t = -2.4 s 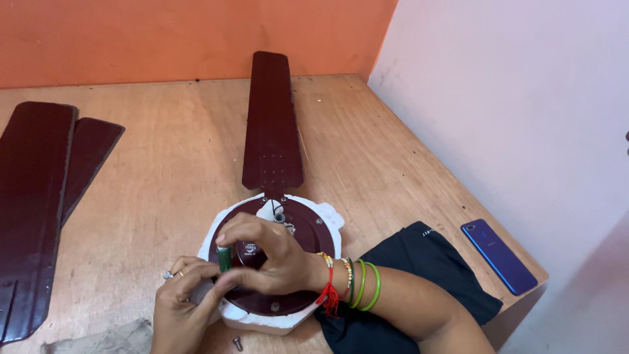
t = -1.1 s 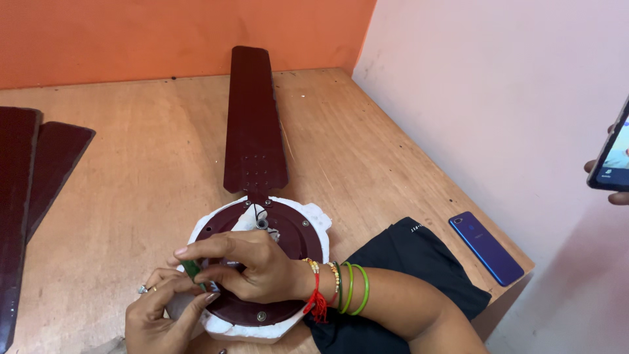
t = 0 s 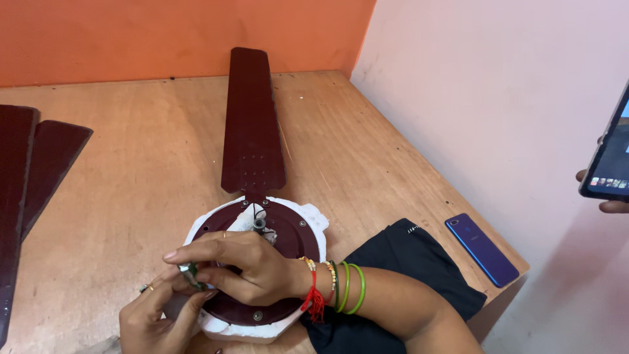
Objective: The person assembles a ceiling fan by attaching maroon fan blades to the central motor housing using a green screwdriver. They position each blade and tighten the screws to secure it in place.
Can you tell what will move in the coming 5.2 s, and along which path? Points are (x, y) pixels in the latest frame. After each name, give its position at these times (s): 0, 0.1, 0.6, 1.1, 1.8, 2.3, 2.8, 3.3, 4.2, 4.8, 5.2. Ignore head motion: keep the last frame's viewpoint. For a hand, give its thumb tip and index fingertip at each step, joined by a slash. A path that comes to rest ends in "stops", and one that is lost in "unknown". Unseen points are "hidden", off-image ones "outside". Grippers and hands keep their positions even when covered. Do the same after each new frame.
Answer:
left hand: (203, 295)/(197, 281) (203, 294)/(199, 284) (208, 299)/(206, 285) (201, 295)/(208, 283) (212, 300)/(206, 288) (204, 296)/(202, 284) (203, 295)/(204, 286) stops
right hand: (196, 283)/(177, 256) (193, 287)/(179, 258) (194, 286)/(180, 259) (196, 288)/(179, 259) (194, 289)/(181, 259) (197, 284)/(181, 255) (195, 274)/(181, 253) (196, 288)/(178, 244) (194, 287)/(179, 259) (197, 293)/(190, 256) (198, 281)/(188, 259)

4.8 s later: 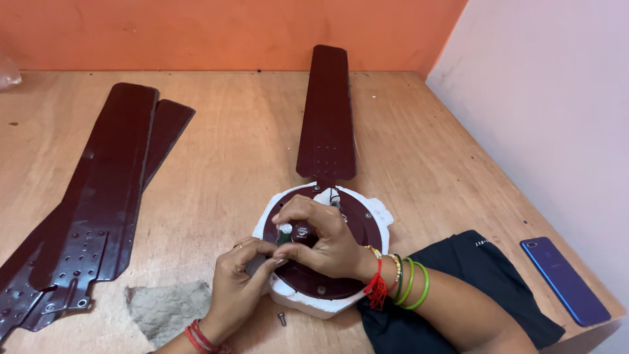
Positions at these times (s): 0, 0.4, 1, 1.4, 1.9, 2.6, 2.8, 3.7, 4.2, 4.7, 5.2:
left hand: (278, 259)/(279, 254) (276, 261)/(280, 253) (273, 258)/(281, 253) (276, 260)/(275, 254) (273, 258)/(276, 253) (276, 261)/(276, 255) (272, 264)/(278, 256) (259, 266)/(276, 247) (261, 266)/(277, 249) (259, 265)/(278, 248) (268, 262)/(283, 247)
right hand: (279, 251)/(278, 218) (279, 242)/(275, 221) (281, 242)/(270, 216) (277, 247)/(277, 224) (275, 246)/(277, 220) (279, 255)/(273, 232) (280, 241)/(274, 229) (283, 239)/(276, 218) (277, 246)/(279, 221) (283, 234)/(279, 214) (292, 233)/(288, 204)

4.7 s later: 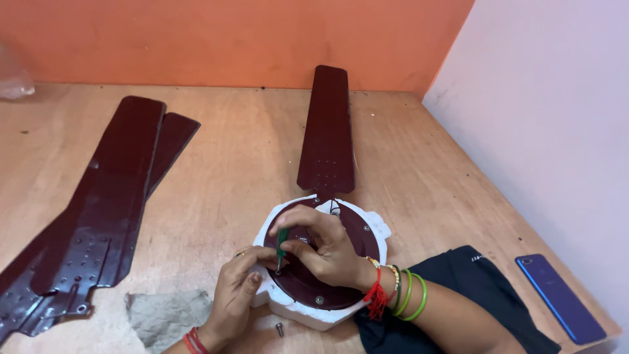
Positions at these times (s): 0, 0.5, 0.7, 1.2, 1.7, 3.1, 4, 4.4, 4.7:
left hand: (258, 275)/(277, 258) (267, 272)/(282, 258) (272, 274)/(286, 259) (285, 270)/(289, 260) (280, 265)/(284, 259) (283, 268)/(283, 262) (284, 269)/(282, 265) (289, 270)/(281, 267) (273, 264)/(281, 257)
right hand: (283, 244)/(279, 224) (291, 244)/(287, 215) (291, 250)/(289, 225) (291, 253)/(285, 223) (287, 250)/(283, 225) (284, 248)/(283, 222) (277, 266)/(283, 225) (277, 267)/(284, 231) (290, 242)/(282, 223)

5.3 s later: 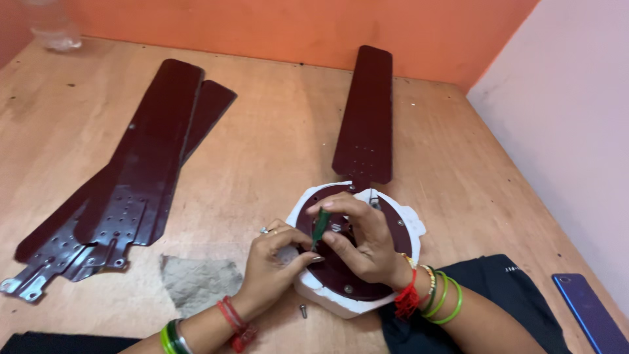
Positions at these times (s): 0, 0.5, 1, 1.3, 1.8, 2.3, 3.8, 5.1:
green screwdriver: (319, 227) (323, 231) (323, 226) (330, 231) (326, 231) (317, 232) (323, 234) (324, 242)
left hand: (316, 257)/(310, 248) (316, 256)/(317, 248) (306, 251)/(312, 239) (316, 262)/(312, 250) (310, 257)/(314, 249) (313, 261)/(310, 250) (304, 250)/(311, 246) (301, 248)/(313, 250)
right hand: (329, 237)/(329, 211) (326, 245)/(336, 211) (332, 231)/(333, 206) (317, 246)/(332, 210) (316, 242)/(317, 214) (322, 233)/(316, 212) (326, 232)/(314, 210) (326, 244)/(315, 216)

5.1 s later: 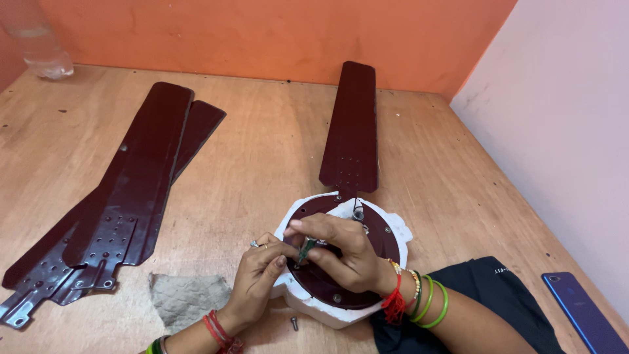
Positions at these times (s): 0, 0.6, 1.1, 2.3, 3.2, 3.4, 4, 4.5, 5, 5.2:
right hand: (309, 252)/(295, 224) (311, 241)/(295, 220) (309, 243)/(293, 220) (303, 251)/(294, 226) (299, 263)/(301, 232) (302, 249)/(300, 222) (308, 254)/(306, 231) (302, 246)/(304, 227) (310, 250)/(307, 227) (309, 239)/(305, 219)

